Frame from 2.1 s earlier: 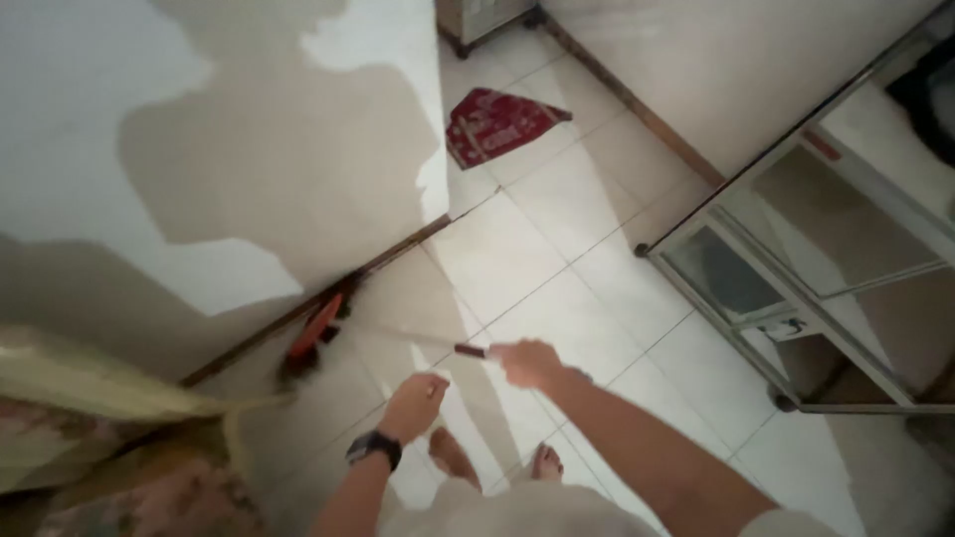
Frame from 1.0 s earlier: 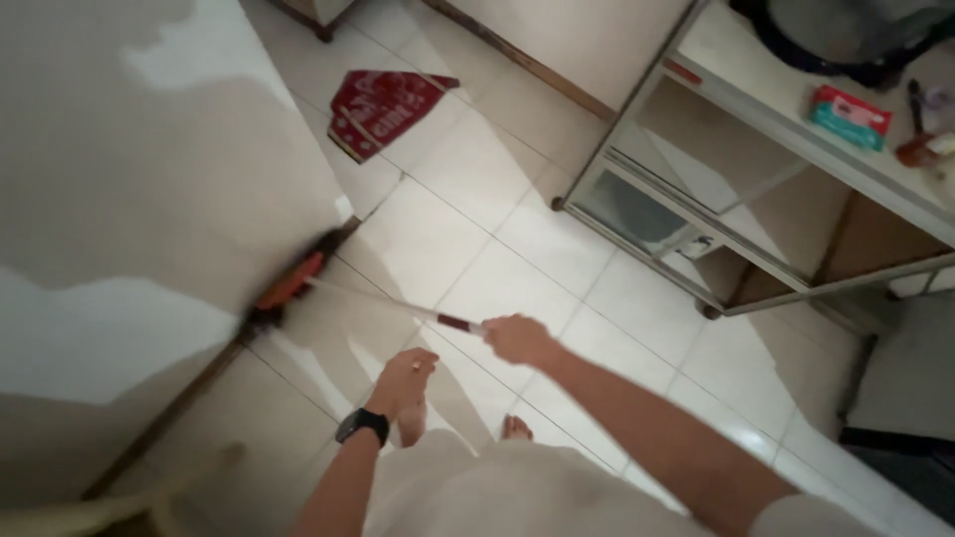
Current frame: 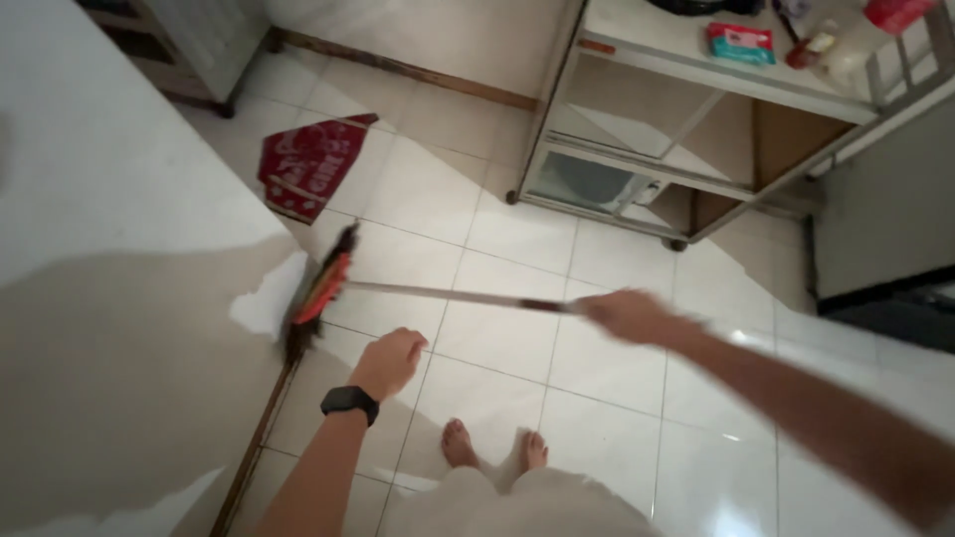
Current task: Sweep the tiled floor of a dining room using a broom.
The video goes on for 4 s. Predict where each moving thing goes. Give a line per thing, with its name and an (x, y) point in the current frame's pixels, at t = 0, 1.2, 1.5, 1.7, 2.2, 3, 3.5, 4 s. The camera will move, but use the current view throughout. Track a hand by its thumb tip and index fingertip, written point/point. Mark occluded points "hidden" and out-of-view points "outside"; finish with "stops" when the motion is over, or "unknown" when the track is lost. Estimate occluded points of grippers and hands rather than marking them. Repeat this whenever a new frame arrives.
broom with red head and black bristles: (477, 297) (384, 293) (491, 332) (606, 375) (507, 292) (580, 345) (509, 287) (647, 346)
left hand: (417, 345)/(422, 345) (452, 325)/(448, 323) (441, 393)/(438, 394) (432, 379)/(431, 378) (442, 368)/(441, 367) (435, 357)/(436, 359) (495, 341)/(498, 343) (498, 341)/(497, 343)
right hand: (581, 312)/(575, 311) (484, 335)/(476, 325) (581, 361)/(578, 355) (709, 398)/(705, 394) (607, 339)/(606, 333) (675, 374)/(683, 381) (577, 343)/(574, 344) (744, 371)/(752, 377)

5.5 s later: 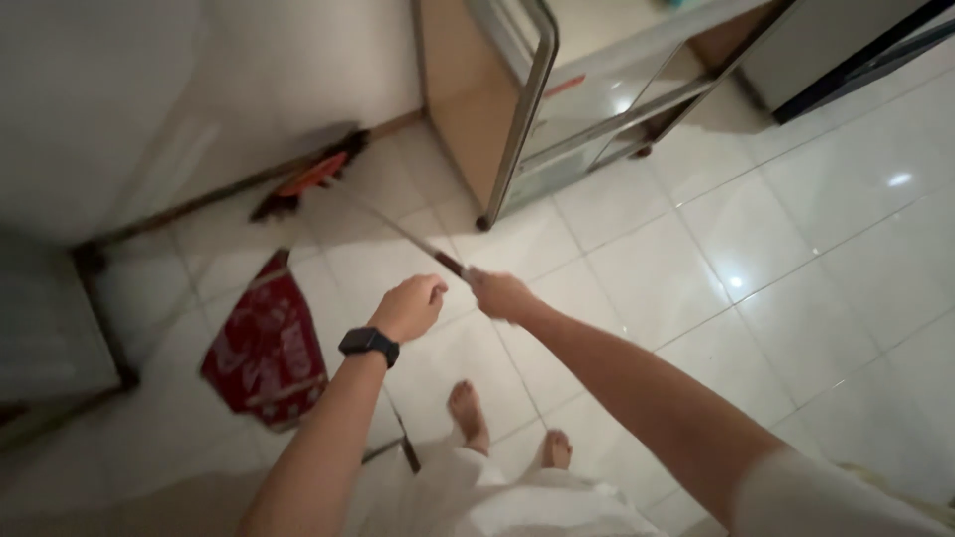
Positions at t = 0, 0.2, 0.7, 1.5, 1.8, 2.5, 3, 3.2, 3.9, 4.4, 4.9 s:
broom with red head and black bristles: (410, 237) (462, 279) (506, 285) (544, 326) (454, 209) (544, 325) (475, 253) (546, 290) (535, 262) (554, 334) (480, 291)
left hand: (437, 293)/(441, 289) (435, 297)/(439, 292) (435, 283)/(439, 282) (424, 283)/(429, 278) (428, 279)/(433, 277) (441, 280)/(445, 276) (461, 257)/(465, 254) (460, 263)/(463, 260) (488, 272)/(492, 270) (480, 250)/(484, 252) (483, 245)/(486, 247)
right hand: (481, 291)/(474, 275) (531, 332)/(523, 315) (600, 349)/(598, 333) (639, 388)/(636, 376) (517, 264)/(518, 257) (631, 392)/(627, 386) (544, 314)/(542, 310) (629, 341)/(630, 335) (613, 308)/(612, 297) (595, 372)/(620, 402) (495, 311)/(496, 323)

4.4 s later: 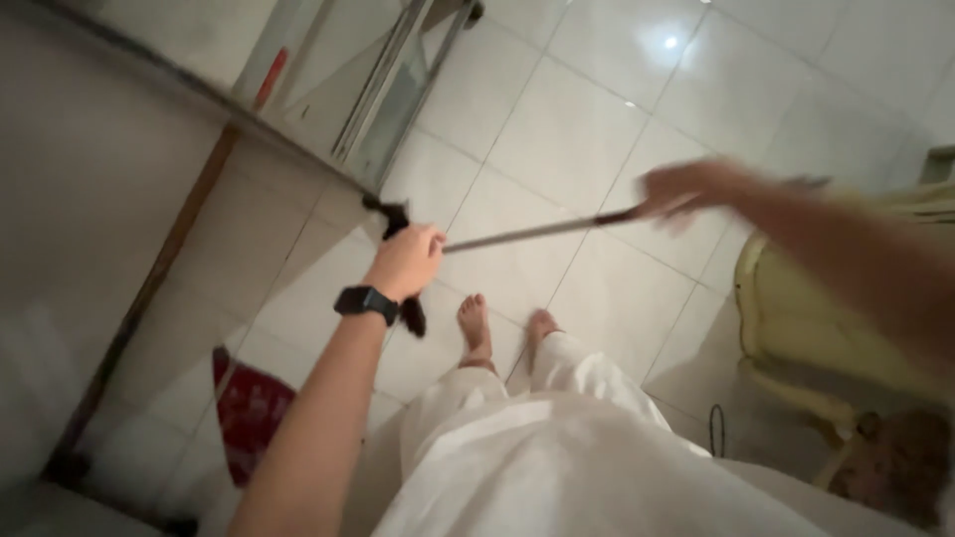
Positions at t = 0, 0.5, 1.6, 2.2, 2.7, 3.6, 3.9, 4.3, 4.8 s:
broom with red head and black bristles: (560, 228) (471, 261) (556, 216) (573, 283) (526, 245) (507, 230) (507, 221) (480, 229) (550, 249)
left hand: (437, 243)/(441, 240) (435, 236)/(438, 234) (474, 207)/(476, 208) (500, 229)/(505, 231) (502, 272)/(507, 272) (495, 290)/(511, 291) (485, 323)/(501, 335) (435, 293)/(444, 289) (527, 333)/(532, 336)
right hand: (621, 221)/(661, 220) (499, 263)/(509, 269) (597, 217)/(593, 219) (583, 324)/(584, 324) (521, 272)/(522, 292) (504, 288)/(498, 288) (490, 347)/(509, 310) (440, 299)/(445, 292) (525, 367)/(538, 360)

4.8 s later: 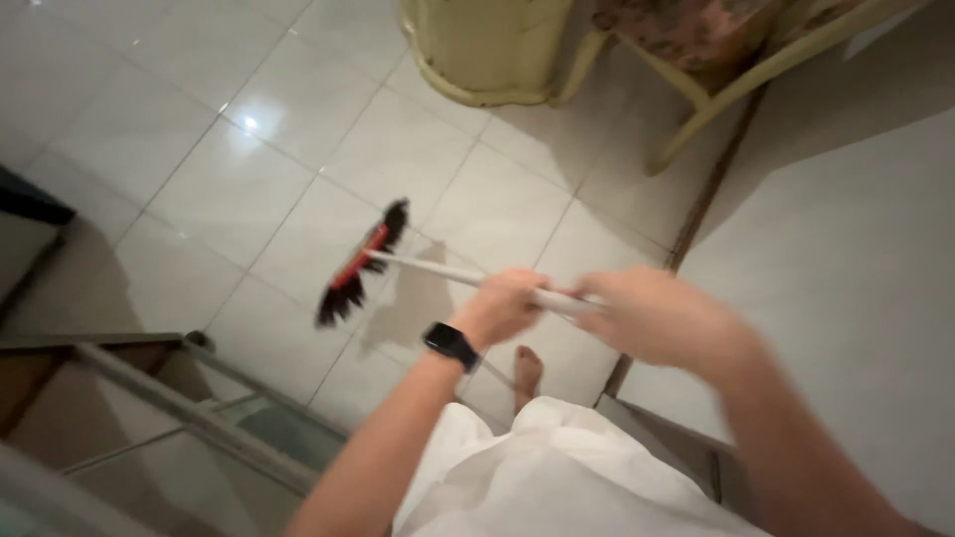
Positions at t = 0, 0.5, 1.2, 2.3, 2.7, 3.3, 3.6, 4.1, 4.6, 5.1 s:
broom with red head and black bristles: (463, 276) (389, 251) (395, 222) (341, 188) (402, 184) (347, 156) (505, 127) (544, 138) (535, 135) (473, 106)
left hand: (541, 302)/(544, 298) (436, 285)/(437, 281) (451, 277)/(450, 272) (387, 252)/(392, 241) (480, 241)/(476, 236) (405, 210)/(406, 204) (591, 185)/(587, 180) (603, 177)/(600, 173) (613, 153)/(602, 154) (539, 128)/(527, 109)
right hand: (579, 326)/(571, 308) (463, 292)/(463, 278) (456, 274)/(460, 261) (385, 252)/(387, 234) (478, 237)/(481, 223) (414, 199)/(415, 185) (611, 155)/(613, 161) (634, 154)/(621, 146) (654, 112)/(636, 112) (550, 111)/(543, 113)

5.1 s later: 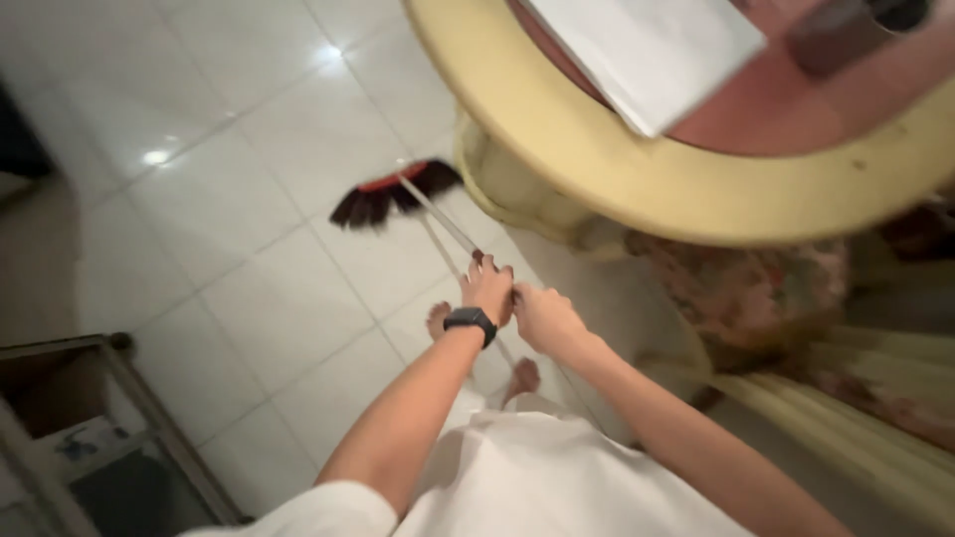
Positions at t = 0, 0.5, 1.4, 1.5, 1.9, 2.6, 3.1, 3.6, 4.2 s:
broom with red head and black bristles: (460, 239) (563, 226) (537, 225) (507, 233) (415, 189) (385, 167) (351, 272) (302, 257) (244, 238)
left hand: (509, 296)/(512, 271) (663, 267)/(674, 252) (612, 228)/(609, 216) (566, 246)/(572, 237) (450, 204)/(446, 219) (414, 231)/(413, 225) (441, 250)/(446, 258) (299, 278)/(312, 286) (194, 285)/(224, 284)
right hand: (518, 302)/(515, 295) (699, 257)/(684, 244) (651, 224)/(629, 221) (609, 241)/(590, 232) (466, 236)/(464, 236) (430, 216)/(436, 222) (444, 313)/(444, 308) (355, 324)/(364, 301) (248, 278)/(245, 285)

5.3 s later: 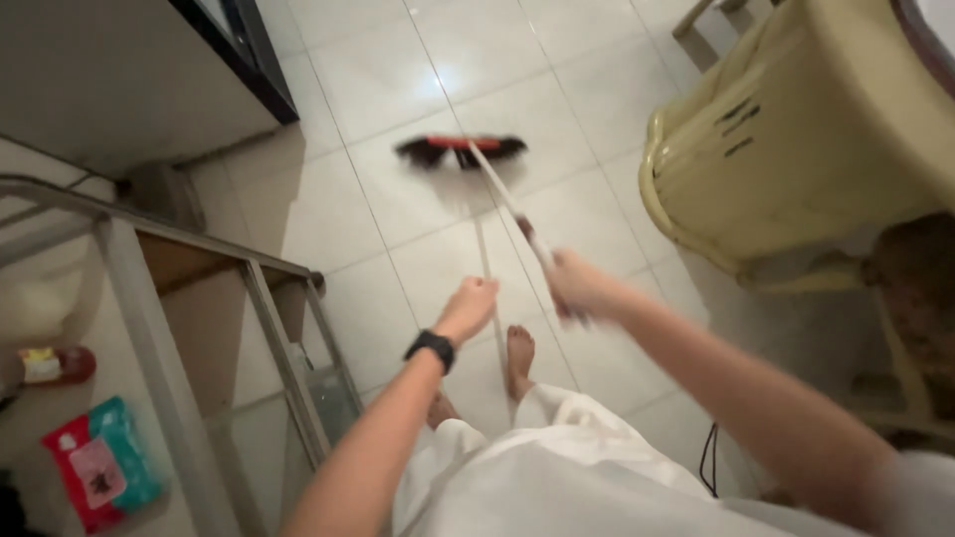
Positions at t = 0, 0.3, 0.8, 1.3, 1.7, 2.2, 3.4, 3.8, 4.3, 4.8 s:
broom with red head and black bristles: (512, 206) (516, 258) (508, 179) (506, 280) (508, 204) (600, 285) (550, 140) (634, 152) (638, 96) (692, 43)
left hand: (494, 275)/(484, 281) (547, 285)/(534, 301) (524, 277)/(516, 287) (510, 263)/(503, 269) (501, 256)/(484, 248) (568, 231)/(551, 237) (572, 208)/(578, 212) (543, 171)/(543, 177) (557, 137)/(554, 145) (567, 108)/(568, 120)
right hand: (549, 277)/(549, 278) (580, 364)/(583, 344) (542, 234)/(543, 226) (540, 360)/(546, 343) (534, 278)/(538, 267) (666, 364)/(659, 346) (590, 200)/(586, 198) (746, 214)/(731, 215) (694, 139)/(692, 142) (809, 72)/(795, 72)

